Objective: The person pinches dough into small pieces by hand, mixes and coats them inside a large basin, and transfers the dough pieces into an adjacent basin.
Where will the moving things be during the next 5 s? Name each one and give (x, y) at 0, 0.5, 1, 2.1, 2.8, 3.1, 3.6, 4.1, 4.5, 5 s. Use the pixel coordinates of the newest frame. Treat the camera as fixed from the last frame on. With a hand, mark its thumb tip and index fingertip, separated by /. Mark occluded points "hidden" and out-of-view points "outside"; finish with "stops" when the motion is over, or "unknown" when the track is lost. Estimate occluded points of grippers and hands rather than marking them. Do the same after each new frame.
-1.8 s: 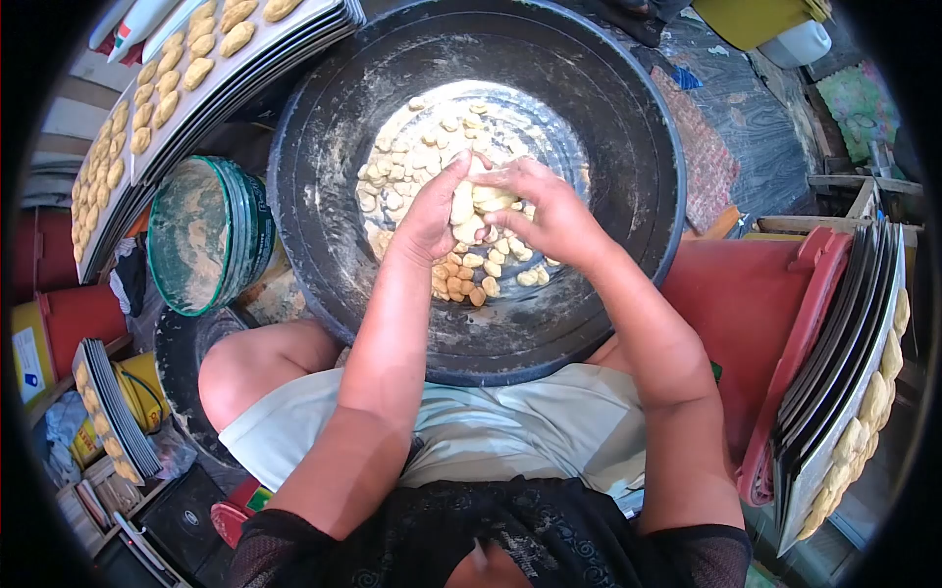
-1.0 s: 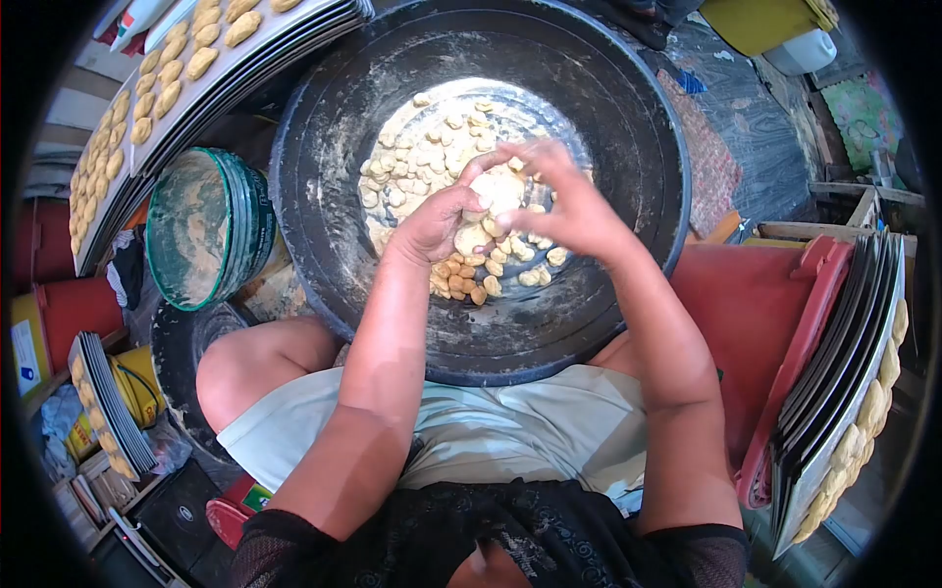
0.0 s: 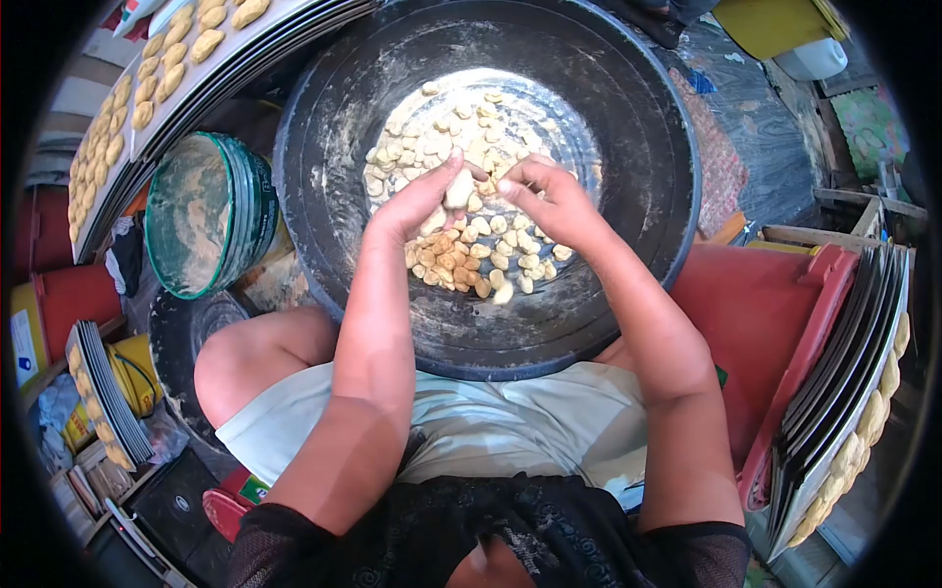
small dough pieces: (474, 247) (461, 238) (471, 254) (472, 248) (469, 269) (493, 267) (512, 258) (478, 201) (467, 188) (429, 216)
left hand: (463, 157)/(483, 177) (417, 207)/(413, 218) (491, 249)/(493, 248) (463, 217)/(475, 223) (466, 238)/(456, 237) (480, 234)/(474, 237) (517, 235)/(519, 241) (468, 195)/(472, 193) (455, 184)/(460, 174) (412, 199)/(411, 204)
right hand: (502, 190)/(505, 181) (521, 223)/(517, 257) (507, 176)/(511, 172) (473, 220)/(468, 217) (477, 263)/(490, 265) (515, 234)/(506, 255) (549, 186)/(574, 169) (476, 209)/(486, 170) (490, 195)/(488, 179) (433, 265)/(427, 233)

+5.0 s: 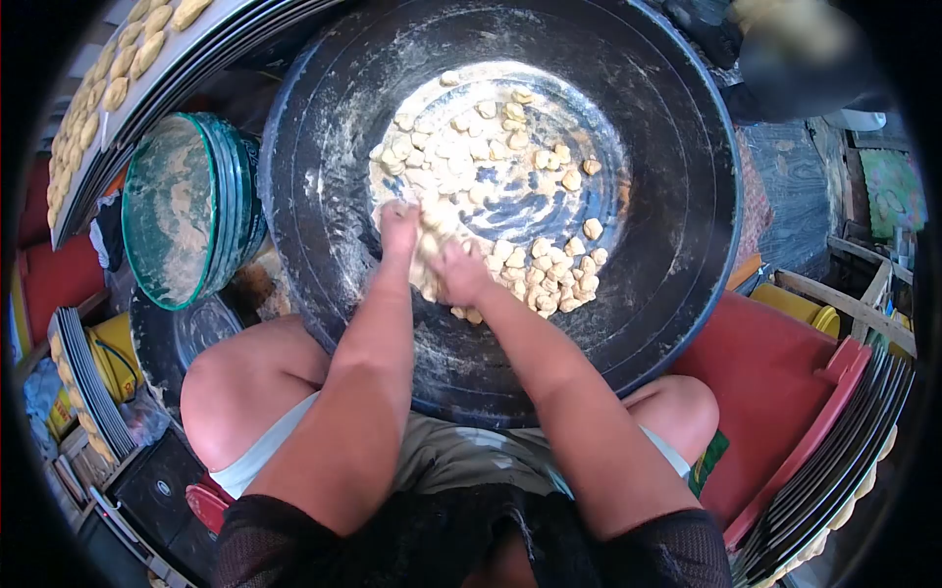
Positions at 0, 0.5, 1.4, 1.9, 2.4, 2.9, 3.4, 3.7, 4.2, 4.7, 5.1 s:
small dough pieces: (439, 238) (486, 256) (484, 248) (480, 246) (479, 229) (436, 240) (491, 252) (467, 239) (459, 204) (441, 210) (450, 255)
left hand: (420, 208)/(417, 211) (475, 233)/(471, 228) (498, 251)/(500, 242) (491, 232)/(483, 203) (477, 242)/(481, 211) (410, 208)/(398, 200) (452, 208)/(452, 212) (458, 204)/(473, 212) (430, 185)/(429, 168) (391, 167)/(390, 169) (433, 219)/(419, 221)
right hand: (436, 283)/(432, 246) (507, 242)/(516, 216) (496, 200)/(503, 175) (491, 206)/(493, 192) (496, 216)/(494, 207) (443, 240)/(463, 199) (538, 221)/(545, 197) (468, 217)/(471, 196) (478, 197)/(473, 179) (470, 180)/(463, 172) (454, 230)/(462, 241)

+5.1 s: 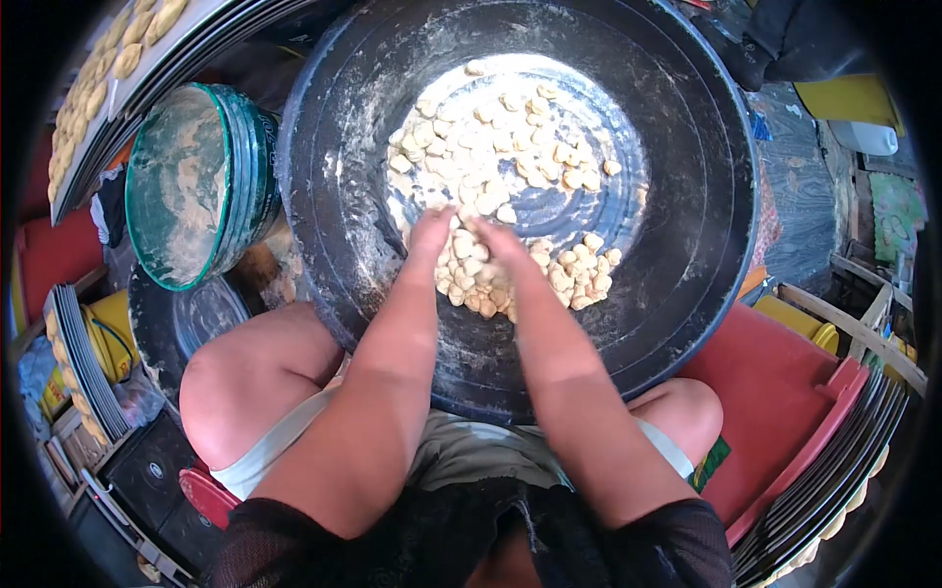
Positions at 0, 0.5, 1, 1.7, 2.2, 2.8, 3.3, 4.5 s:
small dough pieces: (465, 247) (473, 221) (471, 216) (496, 193) (464, 216) (503, 277) (515, 260) (497, 205)
left hand: (450, 209)/(435, 210) (474, 210)/(468, 201) (408, 165)/(403, 158) (467, 179)/(464, 175) (432, 177)/(418, 183) (482, 248)/(485, 254) (516, 253)/(525, 241) (507, 179)/(511, 172)
right hand: (472, 221)/(477, 233) (489, 207)/(496, 183) (528, 202)/(556, 188) (537, 176)/(581, 156) (478, 184)/(484, 177) (501, 240)/(514, 247) (574, 205)/(582, 199) (507, 194)/(509, 170)

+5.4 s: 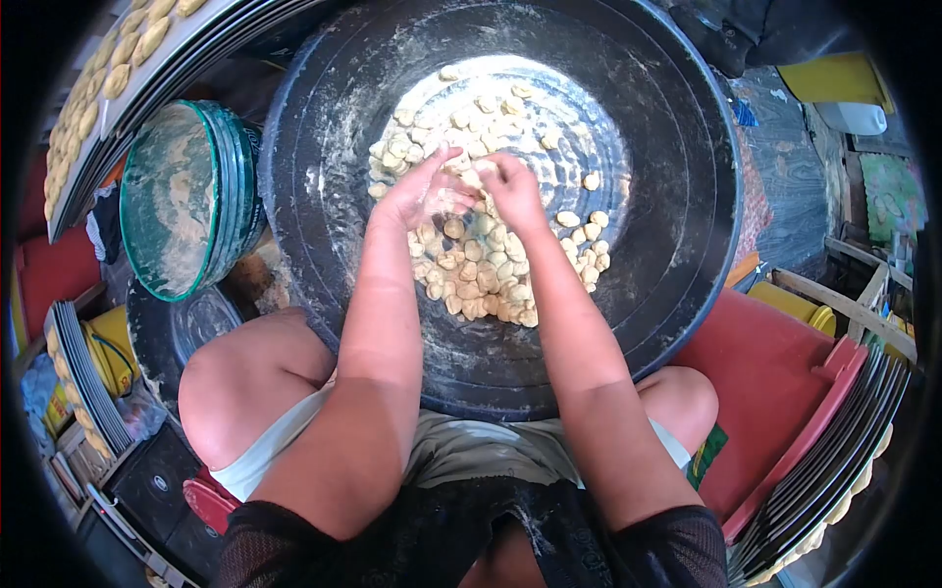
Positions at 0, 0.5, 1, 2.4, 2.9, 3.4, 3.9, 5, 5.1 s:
small dough pieces: (471, 213) (466, 234) (458, 175) (430, 166) (465, 203) (454, 195) (451, 159) (447, 161) (448, 168)
left hand: (447, 147)/(464, 161) (464, 200)/(462, 215) (455, 153)/(462, 142) (390, 140)/(390, 141) (416, 179)/(414, 178) (428, 167)/(443, 159) (445, 150)/(467, 121) (441, 161)/(455, 117) (444, 157)/(455, 114)
right hand: (475, 170)/(477, 166) (463, 220)/(463, 211) (472, 182)/(472, 154) (448, 147)/(468, 122) (507, 188)/(528, 172) (501, 141)/(512, 118) (475, 144)/(477, 114) (478, 132)/(478, 118) (452, 160)/(449, 138)

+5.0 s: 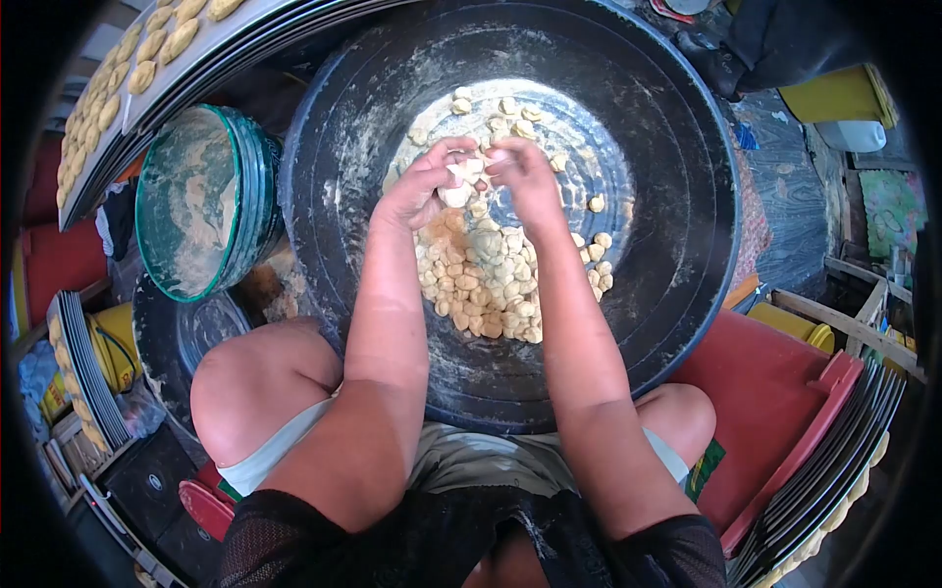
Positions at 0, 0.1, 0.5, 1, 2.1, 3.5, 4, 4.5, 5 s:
small dough pieces: (462, 182) (463, 189) (457, 170) (458, 191) (563, 311) stops
pale dough clump: hidden hidden hidden hidden (480, 198) (466, 371) (483, 378) (493, 389) (487, 393)
left hand: (457, 182)/(471, 140) (460, 178)/(471, 138) (451, 151)/(464, 136) (432, 142)/(437, 119) (476, 172)/(492, 157) (470, 364)/(485, 310) (480, 389)/(504, 320) (504, 385)/(506, 319) (510, 347)/(512, 331)
right hand: (493, 156)/(493, 142) (469, 182)/(466, 160) (475, 172)/(481, 147) (470, 191)/(474, 171) (502, 214)/(502, 171) (570, 297)/(556, 257) (551, 313)/(537, 283) (539, 388)/(511, 343) (522, 373)/(507, 335)

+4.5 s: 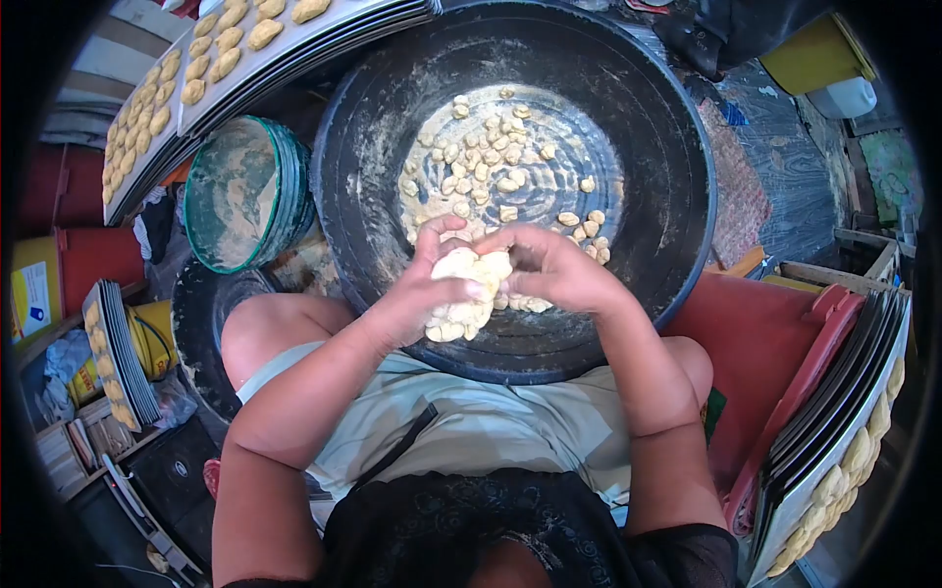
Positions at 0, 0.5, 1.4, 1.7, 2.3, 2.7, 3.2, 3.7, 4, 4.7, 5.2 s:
small dough pieces: (493, 198) (493, 198) (493, 198) (493, 198) (493, 198) (493, 198) (493, 198) (493, 198) (493, 198) (488, 244) (448, 208)
pale dough clump: (467, 291) (464, 298) (464, 294) (465, 297) (466, 305) (467, 270) (464, 295) (467, 283) (460, 285) hidden hidden
left hand: (474, 284)/(476, 239) (479, 259)/(486, 254) (474, 248)/(476, 217) (447, 218)/(464, 210) (466, 292)/(477, 221) (459, 270)/(476, 237) (479, 255)/(492, 249) (458, 279)/(466, 212) (458, 248)/(460, 210) (419, 178)/(411, 176) (440, 206)/(445, 197)
right hand: (503, 289)/(478, 253) (489, 278)/(473, 245) (504, 260)/(488, 221) (474, 295)/(461, 260) (514, 236)/(511, 206) (521, 221)/(512, 201) (486, 269)/(475, 241) (493, 268)/(477, 235) (516, 220)/(516, 176) (549, 211)/(553, 197) (456, 204)/(458, 190)

